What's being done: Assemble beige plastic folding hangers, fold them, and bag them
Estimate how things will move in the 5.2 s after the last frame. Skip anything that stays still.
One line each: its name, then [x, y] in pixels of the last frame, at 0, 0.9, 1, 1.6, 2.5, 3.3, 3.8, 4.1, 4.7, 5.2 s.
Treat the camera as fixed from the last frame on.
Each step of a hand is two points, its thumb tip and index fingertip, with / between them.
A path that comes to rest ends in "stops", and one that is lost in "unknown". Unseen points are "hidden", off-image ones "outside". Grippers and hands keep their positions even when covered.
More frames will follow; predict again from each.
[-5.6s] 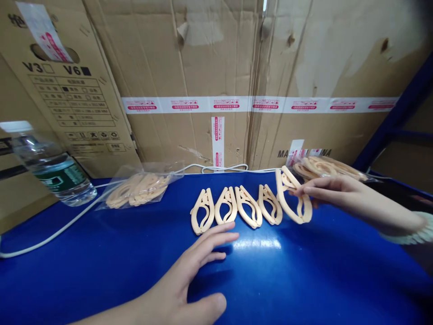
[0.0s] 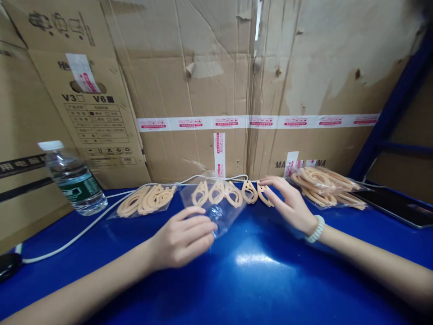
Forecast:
beige folding hanger: [265, 193] [265, 193] [265, 193] [264, 192] [266, 194] [266, 193] [266, 193] [268, 194] [294, 222] outside
clear plastic bag: [213, 206] [246, 252] [247, 252] [255, 253] [258, 258] [258, 257] [258, 256] [254, 256] [251, 271] [245, 261]
left hand: [209, 237]/[211, 242] [232, 282]/[248, 263] [234, 289]/[249, 266] [233, 293]/[252, 283] [231, 304]/[253, 286] [229, 303]/[253, 288] [230, 302]/[253, 286] [231, 305]/[258, 278] [229, 313]/[255, 283] [236, 312]/[243, 266]
right hand: [265, 191]/[259, 188] [252, 251]/[234, 216] [255, 250]/[234, 213] [264, 194]/[258, 197] [268, 201]/[263, 204] [262, 206]/[262, 204] [270, 190]/[265, 191] [280, 194]/[260, 189] [323, 230]/[307, 227] outside

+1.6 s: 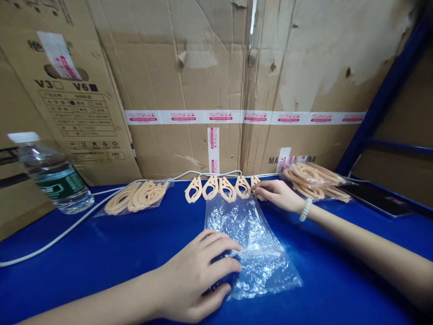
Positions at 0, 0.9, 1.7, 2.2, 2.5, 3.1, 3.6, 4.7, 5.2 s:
beige folding hanger: [257, 187] [259, 189] [259, 188] [259, 188] [261, 189] [286, 215] outside [253, 254] [249, 229]
clear plastic bag: [248, 246] [251, 250] [250, 250] [250, 249] [247, 249] [244, 264] [238, 255] hidden hidden
left hand: [226, 285]/[245, 275] [224, 296]/[246, 278] [223, 295]/[246, 279] [223, 294]/[246, 277] [224, 297]/[251, 269] [222, 305]/[247, 275] [229, 303]/[236, 259] unknown
right hand: [257, 189]/[251, 192] [261, 195]/[256, 199] [255, 201]/[255, 198] [263, 185]/[258, 186] [272, 189]/[253, 184] [312, 222]/[297, 219] outside [269, 324]/[255, 301] [257, 276]/[264, 281]

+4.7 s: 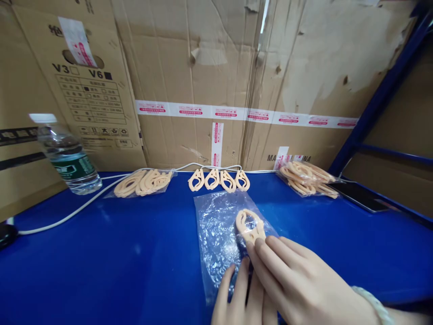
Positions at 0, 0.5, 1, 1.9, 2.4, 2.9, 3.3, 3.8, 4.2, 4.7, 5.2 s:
beige folding hanger: [251, 229] [249, 212] [251, 215] stops
beige folding hanger: [242, 181] [242, 181] [243, 181] [232, 208] [221, 236] [212, 222] stops
beige folding hanger: [227, 181] [227, 181] [227, 181] [227, 181] [227, 181] [227, 181] [236, 182] [258, 191] [268, 282] [241, 220] [233, 212]
clear plastic bag: hidden hidden [249, 252] [246, 248] [245, 246] [243, 251] [246, 251] [246, 251] [245, 249] [240, 252] [241, 251]
right hand: [263, 272]/[251, 263] [254, 245]/[259, 252] [249, 180]/[237, 177] unknown

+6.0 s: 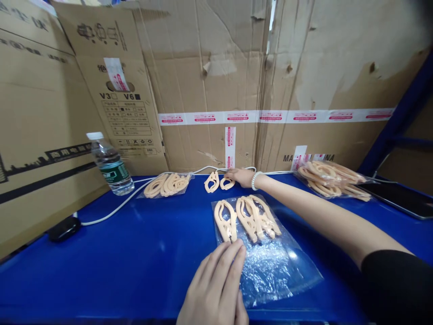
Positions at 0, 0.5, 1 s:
beige folding hanger: [227, 181] [262, 188] [268, 265]
right hand: [230, 184]/[224, 179] [278, 184]/[270, 182] [277, 311]/[276, 321]

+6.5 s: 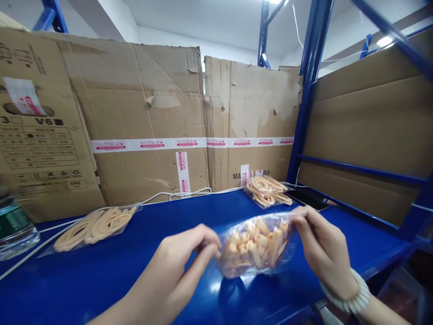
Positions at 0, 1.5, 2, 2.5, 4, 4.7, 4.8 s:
clear plastic bag: [257, 242] [264, 183] stops
clear plastic bag: [93, 227] [98, 227] [166, 260] [174, 273] [191, 260] [191, 235] [188, 230]
bunch of beige folding hangers: [95, 227] [99, 227] [169, 256] [176, 269] [193, 263] [195, 237] [193, 232]
left hand: [215, 245]/[221, 256] [135, 215]/[125, 206] [167, 289]/[185, 239] [155, 292]/[168, 229] [168, 255]/[158, 262] [174, 215]/[179, 210] [174, 209]/[181, 201]
right hand: [294, 216]/[291, 228] [199, 218]/[202, 223] [200, 228]/[201, 231] [192, 252]/[196, 248] [221, 244]/[212, 237] [223, 233]/[216, 216] [223, 230]/[217, 213]

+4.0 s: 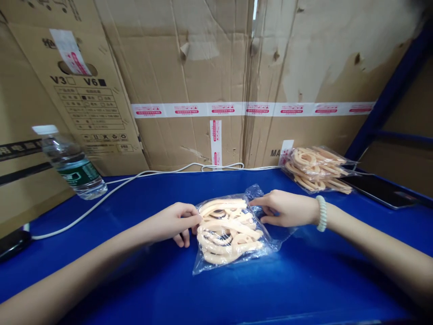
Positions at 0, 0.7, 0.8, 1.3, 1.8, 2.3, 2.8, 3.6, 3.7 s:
clear plastic bag: [233, 230] [234, 207] [230, 201] [235, 189] [217, 180] [163, 167] [156, 183] stops
bunch of beige folding hangers: [229, 231] [232, 208] [230, 203] [243, 200] [241, 214] [241, 214] [240, 217] [219, 170] [220, 170]
beige folding hanger: hidden hidden hidden hidden [252, 194] [252, 194] [252, 190] [266, 186] [262, 193]
left hand: [211, 221]/[200, 225] [215, 184]/[219, 180] [215, 178]/[220, 171] [219, 175]/[226, 150] [208, 160]/[220, 135] [143, 161]/[149, 154] [246, 266]/[264, 233] [234, 179]/[242, 168] [237, 185]/[244, 167]
right hand: [262, 220]/[250, 211] [261, 209]/[252, 191] [261, 207]/[253, 189] [264, 200]/[254, 188] [267, 198]/[254, 190] [274, 192]/[257, 186] [253, 197]/[246, 190] [272, 192]/[269, 189] [270, 200]/[264, 192]

